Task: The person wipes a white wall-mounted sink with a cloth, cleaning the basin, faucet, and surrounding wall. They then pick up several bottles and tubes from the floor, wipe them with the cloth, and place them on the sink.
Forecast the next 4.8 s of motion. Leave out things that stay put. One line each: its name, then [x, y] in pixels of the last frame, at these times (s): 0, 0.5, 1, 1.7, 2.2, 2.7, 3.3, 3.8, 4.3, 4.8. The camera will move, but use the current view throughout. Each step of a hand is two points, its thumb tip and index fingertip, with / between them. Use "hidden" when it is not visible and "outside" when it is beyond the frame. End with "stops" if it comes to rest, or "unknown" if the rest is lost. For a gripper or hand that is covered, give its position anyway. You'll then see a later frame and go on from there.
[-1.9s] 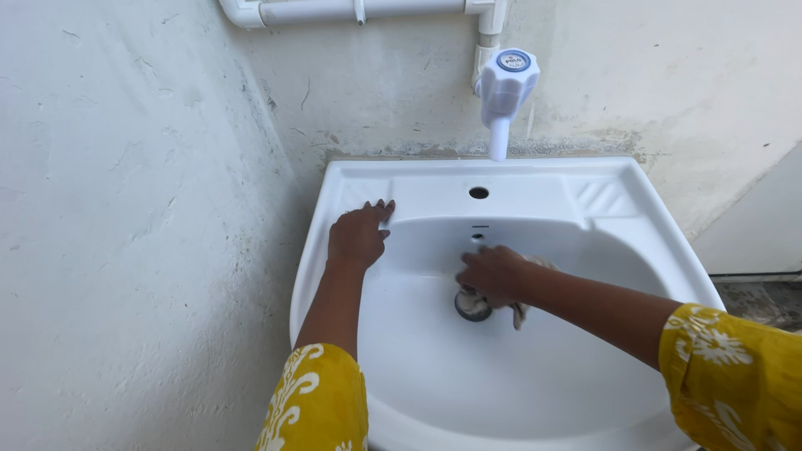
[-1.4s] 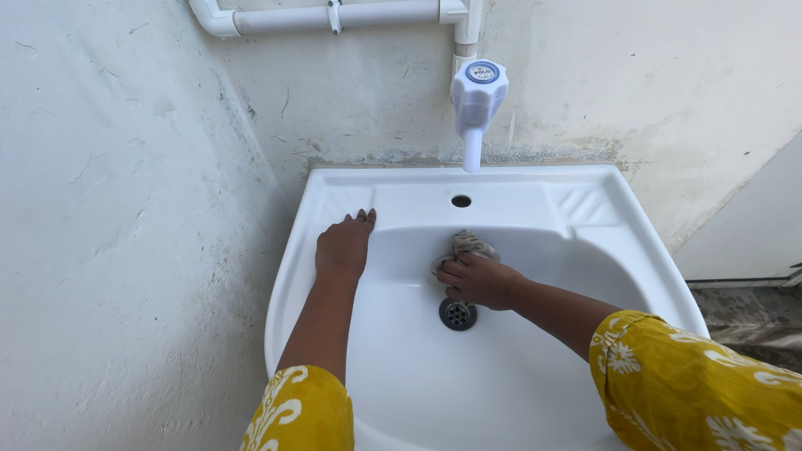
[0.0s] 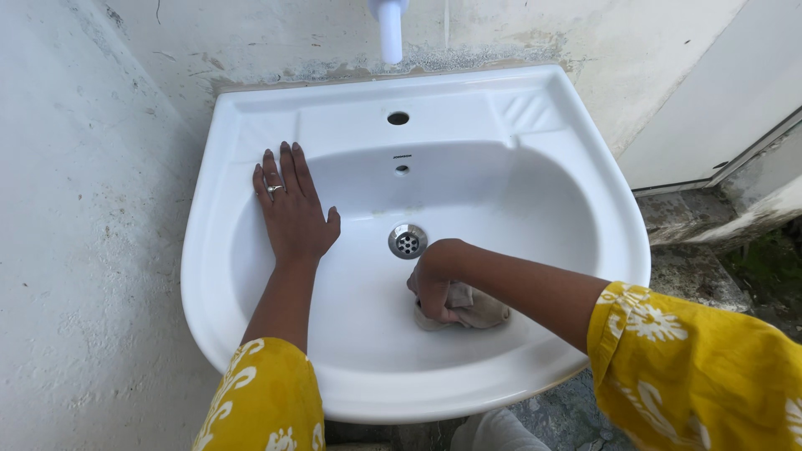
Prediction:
beige cleaning cloth: [464, 307] [337, 159] [257, 152] [291, 276] [271, 182] [268, 136] [224, 121] [414, 119] [490, 141] [515, 120]
left hand: [328, 208]/[291, 145] [347, 169]/[349, 154] [274, 205]/[250, 155] [270, 295]/[263, 256] [262, 180]/[213, 164] [250, 89]/[215, 63] [239, 180]/[136, 125] [314, 148]/[296, 129] [424, 148]/[408, 122] [422, 152]/[403, 127]
right hand: [461, 296]/[429, 283] [320, 118]/[335, 114] [292, 161]/[307, 131] [345, 199]/[316, 139] [235, 147]/[244, 117] [257, 104]/[218, 62] [216, 152]/[206, 98] [430, 143]/[415, 102] [527, 169]/[500, 125] [543, 151]/[517, 107]

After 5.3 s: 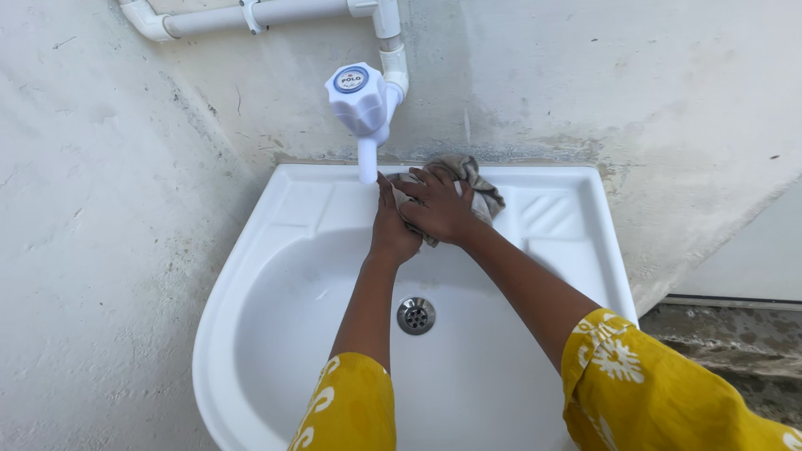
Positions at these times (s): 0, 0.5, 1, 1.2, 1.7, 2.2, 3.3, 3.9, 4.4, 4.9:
beige cleaning cloth: [456, 190] [371, 310] [421, 309] [466, 332] [452, 322] [336, 358] outside [752, 201] [642, 207] [537, 208]
left hand: [423, 217]/[386, 167] [327, 268]/[345, 241] [362, 319]/[369, 299] [336, 317]/[344, 304] [280, 300]/[295, 288] [292, 307]/[287, 298] [335, 283]/[320, 296] [658, 317]/[597, 276] [600, 307]/[534, 294] [553, 276]/[513, 268]
right hand: [403, 210]/[395, 183] [347, 301]/[339, 267] [442, 320]/[427, 296] [479, 348]/[482, 336] [410, 336]/[444, 292] [350, 389]/[340, 343] outside/[510, 443] [755, 217]/[734, 159] [653, 209]/[653, 148] [549, 200]/[520, 182]

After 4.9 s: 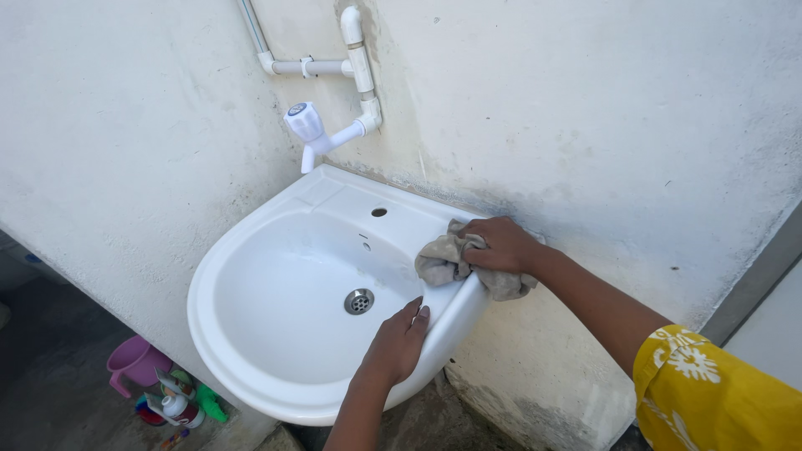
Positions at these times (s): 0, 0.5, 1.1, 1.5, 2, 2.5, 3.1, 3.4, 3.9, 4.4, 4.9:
beige cleaning cloth: [464, 261] [465, 220] [457, 285] [502, 230] [457, 296] [476, 273] [425, 333] [442, 292] [470, 259] [450, 295] [437, 310]
left hand: [421, 306]/[416, 298] [410, 273]/[395, 279] [440, 272]/[411, 240] [448, 273]/[407, 255] [439, 273]/[404, 253] [485, 300]/[434, 307] [474, 296]/[429, 308] [470, 293]/[433, 286] [465, 301]/[432, 288] [467, 306]/[433, 293] [395, 309]/[371, 310]
right hand: [467, 255]/[461, 236] [470, 220]/[481, 218] [452, 306]/[460, 276] [510, 233]/[519, 206] [469, 307]/[474, 283] [485, 297]/[492, 278] [416, 344]/[417, 321] [444, 297]/[458, 274] [482, 247]/[466, 224] [434, 279]/[415, 262] [419, 336]/[434, 292]

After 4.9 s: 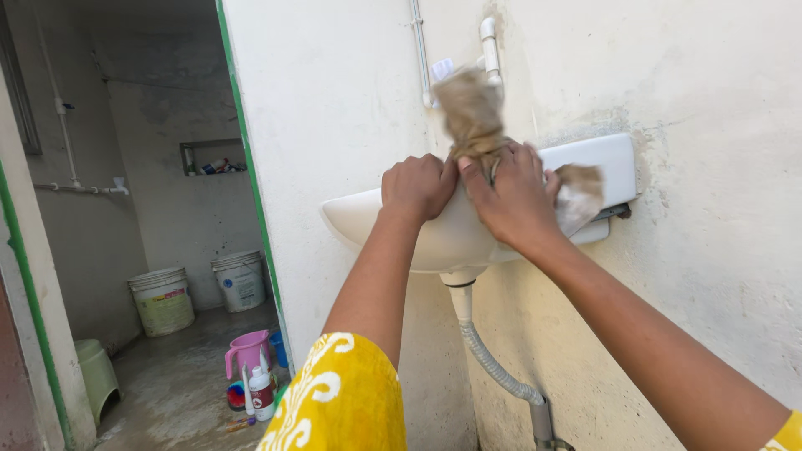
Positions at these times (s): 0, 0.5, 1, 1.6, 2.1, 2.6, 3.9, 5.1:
beige cleaning cloth: [501, 150] [573, 144] [557, 152] [503, 180] [441, 191] [484, 155] [463, 176] [473, 230]
left hand: [460, 153]/[440, 187] [442, 154]/[433, 186] [413, 171]/[406, 190] [378, 190]/[376, 198] [398, 170]/[391, 163] [394, 143]/[403, 156] [385, 163]/[388, 187] [372, 163]/[382, 187]
right hand: [475, 160]/[503, 147] [593, 125]/[604, 125] [572, 133]/[597, 125] [485, 171]/[485, 144] [396, 184]/[390, 153] [444, 136]/[484, 101] [433, 149]/[460, 124] [444, 243]/[495, 239]

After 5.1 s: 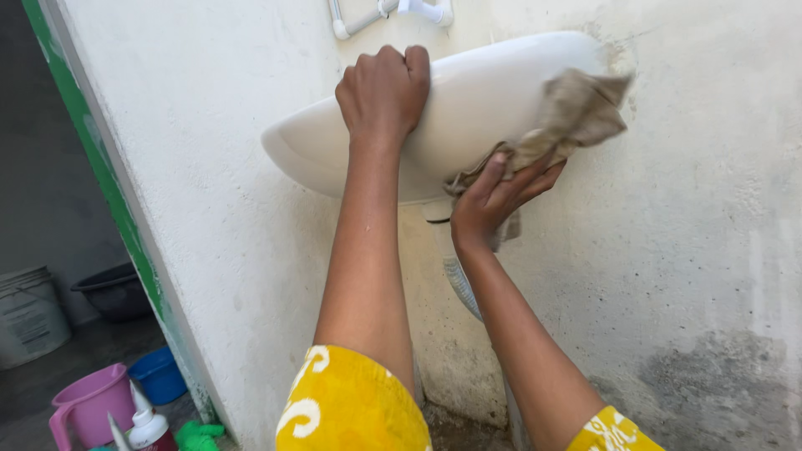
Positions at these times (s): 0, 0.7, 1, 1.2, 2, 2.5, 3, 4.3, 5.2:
beige cleaning cloth: [545, 135] [528, 193] [467, 212] [441, 223] [467, 86] [515, 106] [384, 117] [392, 162] [348, 171]
left hand: [405, 49]/[401, 92] [470, 108]/[419, 52] [461, 114]/[415, 61] [425, 111]/[406, 65] [333, 84]/[336, 119] [318, 94]/[325, 114] [322, 86]/[334, 106] [329, 97]/[335, 124] [281, 105]/[304, 122]
right hand: [508, 154]/[565, 145] [586, 127]/[552, 91] [526, 167]/[498, 129] [454, 206]/[418, 170] [392, 95]/[456, 47] [374, 82]/[403, 77] [333, 152]/[367, 48] [331, 135]/[398, 111] [289, 102]/[347, 105]

